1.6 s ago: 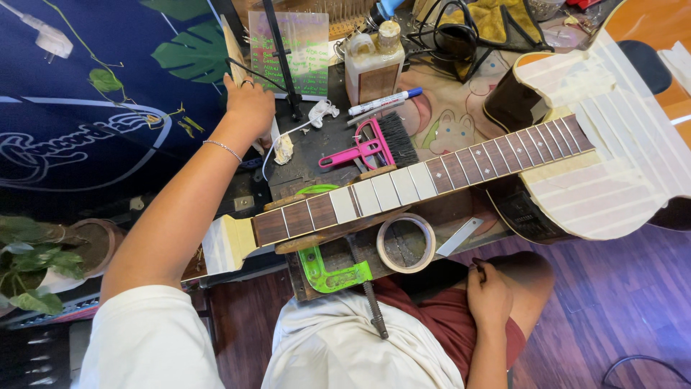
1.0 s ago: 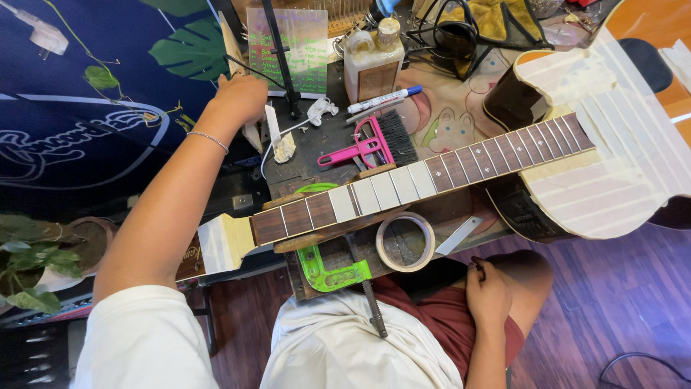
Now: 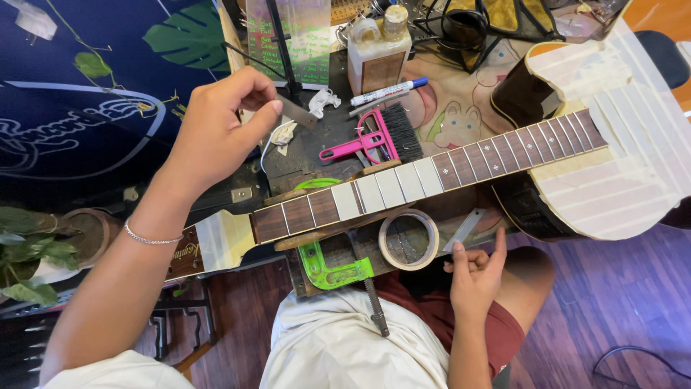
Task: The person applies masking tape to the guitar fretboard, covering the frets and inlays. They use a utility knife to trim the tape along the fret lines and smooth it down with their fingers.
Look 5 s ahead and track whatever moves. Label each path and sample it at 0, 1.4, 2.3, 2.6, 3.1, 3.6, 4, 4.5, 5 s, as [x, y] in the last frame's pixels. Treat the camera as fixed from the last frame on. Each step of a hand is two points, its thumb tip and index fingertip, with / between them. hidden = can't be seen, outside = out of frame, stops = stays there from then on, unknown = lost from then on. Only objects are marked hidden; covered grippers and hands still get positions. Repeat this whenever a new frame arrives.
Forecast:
dull grey utility knife blade: [295, 111] [438, 320] [459, 301] [467, 298] [466, 297] [466, 293] [466, 291] [468, 288] [461, 281]
shiny silver utility knife blade: [463, 230] [418, 264] [276, 86] [284, 100] [289, 120] hidden hidden hidden [270, 125]
left hand: [276, 105]/[271, 110] [387, 327]/[388, 316] [267, 70]/[277, 56] [279, 88]/[282, 76] [288, 112]/[272, 114] [280, 117]/[276, 97] [289, 126]/[279, 119] [268, 124]/[272, 117] [351, 203]/[338, 175]
right hand: [461, 246]/[504, 231] [448, 309]/[427, 306] [468, 297]/[452, 297] [475, 293]/[459, 289] [473, 292]/[458, 287] [472, 288]/[458, 284] [473, 286]/[458, 281] [475, 283]/[460, 283] [468, 276]/[468, 275]

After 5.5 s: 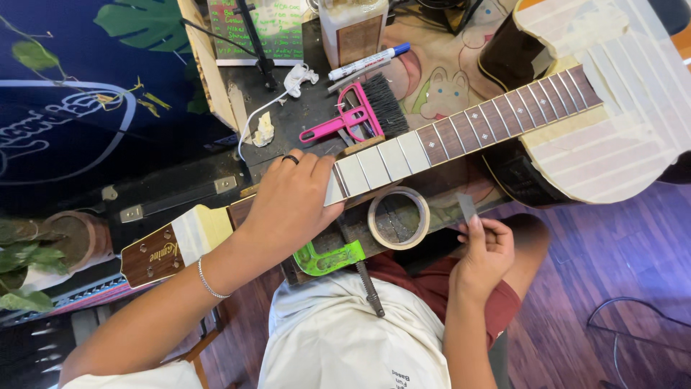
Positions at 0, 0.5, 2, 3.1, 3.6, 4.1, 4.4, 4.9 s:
roll of masking tape: [398, 217] [398, 217] [398, 217] [427, 262] [423, 252] [417, 250] [419, 251] [434, 241]
dull grey utility knife blade: [468, 209] [466, 195] stops
left hand: [340, 200]/[329, 160] [402, 187]/[387, 137] [418, 172]/[416, 120] [398, 253]/[418, 221] [390, 235]/[410, 211] [399, 222]/[414, 205] [410, 228]/[420, 217] [420, 260]/[423, 245]
right hand: [476, 219]/[484, 222] [471, 202]/[476, 207] [478, 231]/[487, 222] [436, 261]/[462, 241] [428, 281]/[447, 265] [402, 292]/[415, 276] [396, 288]/[405, 274] [409, 270]/[421, 274]

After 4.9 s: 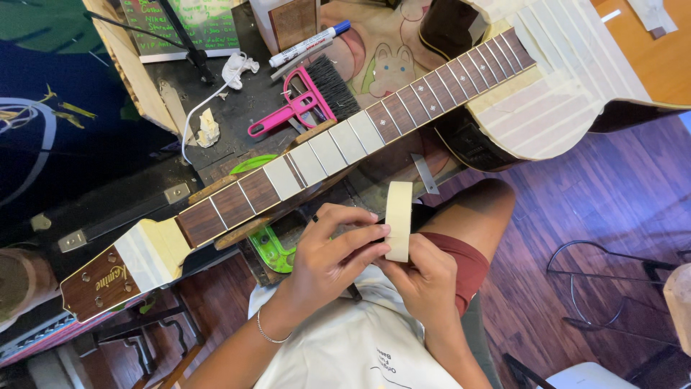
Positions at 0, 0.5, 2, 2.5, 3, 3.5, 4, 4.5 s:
left hand: [384, 245]/[385, 229] [380, 234]/[378, 227] [367, 231]/[381, 222] [367, 231]/[382, 225] [386, 241]/[383, 229] [390, 238]/[382, 228] [393, 240]/[386, 226] [386, 229]/[385, 226]
right hand: [377, 255]/[389, 256] [371, 260]/[389, 260] [373, 262]/[408, 274] [371, 268]/[412, 279] [374, 266]/[413, 280] [379, 260]/[405, 272] [378, 260]/[407, 274] [382, 257]/[404, 267]

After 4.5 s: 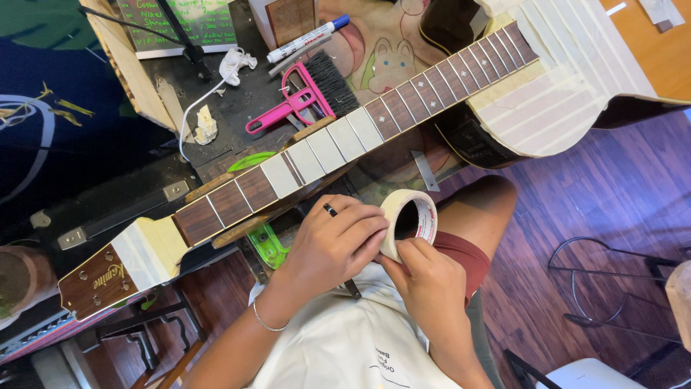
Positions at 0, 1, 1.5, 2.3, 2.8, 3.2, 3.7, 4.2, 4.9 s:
roll of masking tape: [408, 224] [403, 229] [401, 230] [407, 243] [404, 219] [415, 204] [422, 177] [424, 177] [424, 186]
left hand: [384, 227]/[384, 225] [373, 220]/[376, 218] [378, 222]/[379, 225] [365, 230]/[361, 225] [384, 192]/[376, 201] [369, 116]/[357, 127] [362, 83]/[350, 94] [368, 87]/[353, 99] [369, 91]/[359, 101]
right hand: [381, 255]/[404, 265] [377, 261]/[405, 273] [375, 266]/[398, 271] [441, 263]/[433, 248] [413, 258]/[417, 231] [416, 219]/[420, 234] [419, 167]/[415, 198] [420, 169]/[416, 200] [424, 176]/[417, 205]

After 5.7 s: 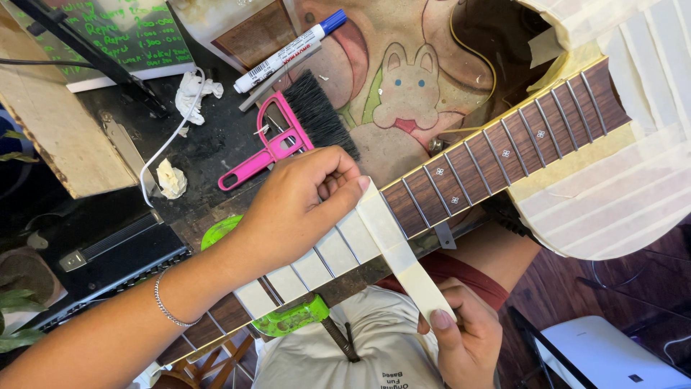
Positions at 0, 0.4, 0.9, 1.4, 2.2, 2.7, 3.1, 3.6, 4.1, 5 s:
roll of masking tape: [435, 311] [433, 311] [431, 309] [431, 310] [433, 311] [431, 302] [435, 303] [432, 297] [431, 294] [441, 311]
left hand: [366, 182]/[346, 197] [374, 193]/[369, 200] [374, 185]/[366, 197] [372, 189]/[362, 178] [383, 238]/[390, 238] [376, 230]/[389, 228] [382, 236]/[392, 235] [390, 248]/[400, 248] [395, 256]/[409, 252] [385, 235]/[394, 238]
right hand: [436, 308]/[425, 323] [432, 309]/[422, 323] [432, 309]/[420, 320] [430, 310]/[421, 322] [434, 313]/[422, 325] [433, 309]/[422, 318] [439, 312]/[424, 320] [440, 305]/[424, 315] [439, 306]/[424, 314] [450, 325]/[433, 326]

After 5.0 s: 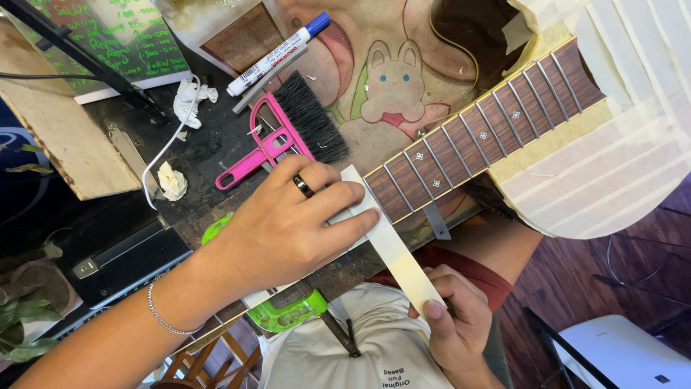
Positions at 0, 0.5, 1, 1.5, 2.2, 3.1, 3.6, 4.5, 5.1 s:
roll of masking tape: [423, 290] [411, 273] [402, 262] [403, 253] [410, 280] [409, 287] [410, 289] [378, 266] [394, 264]
dull grey utility knife blade: [436, 221] [436, 221] [436, 221] [434, 221] [437, 278] [360, 265] [368, 262] [409, 221] hidden
left hand: [358, 212]/[368, 215] [372, 225]/[370, 221] [374, 247]/[369, 232] [384, 313]/[396, 275] [408, 320]/[418, 272] [409, 323]/[418, 280] [410, 326]/[422, 278] [397, 300]/[394, 294] [392, 311]/[389, 302]
right hand: [431, 301]/[418, 306] [416, 281]/[402, 285] [416, 275]/[406, 271] [452, 240]/[452, 241] [472, 288]/[456, 277] [401, 280]/[382, 261] [405, 276]/[392, 260] [421, 224]/[421, 212] [421, 266]/[417, 239]

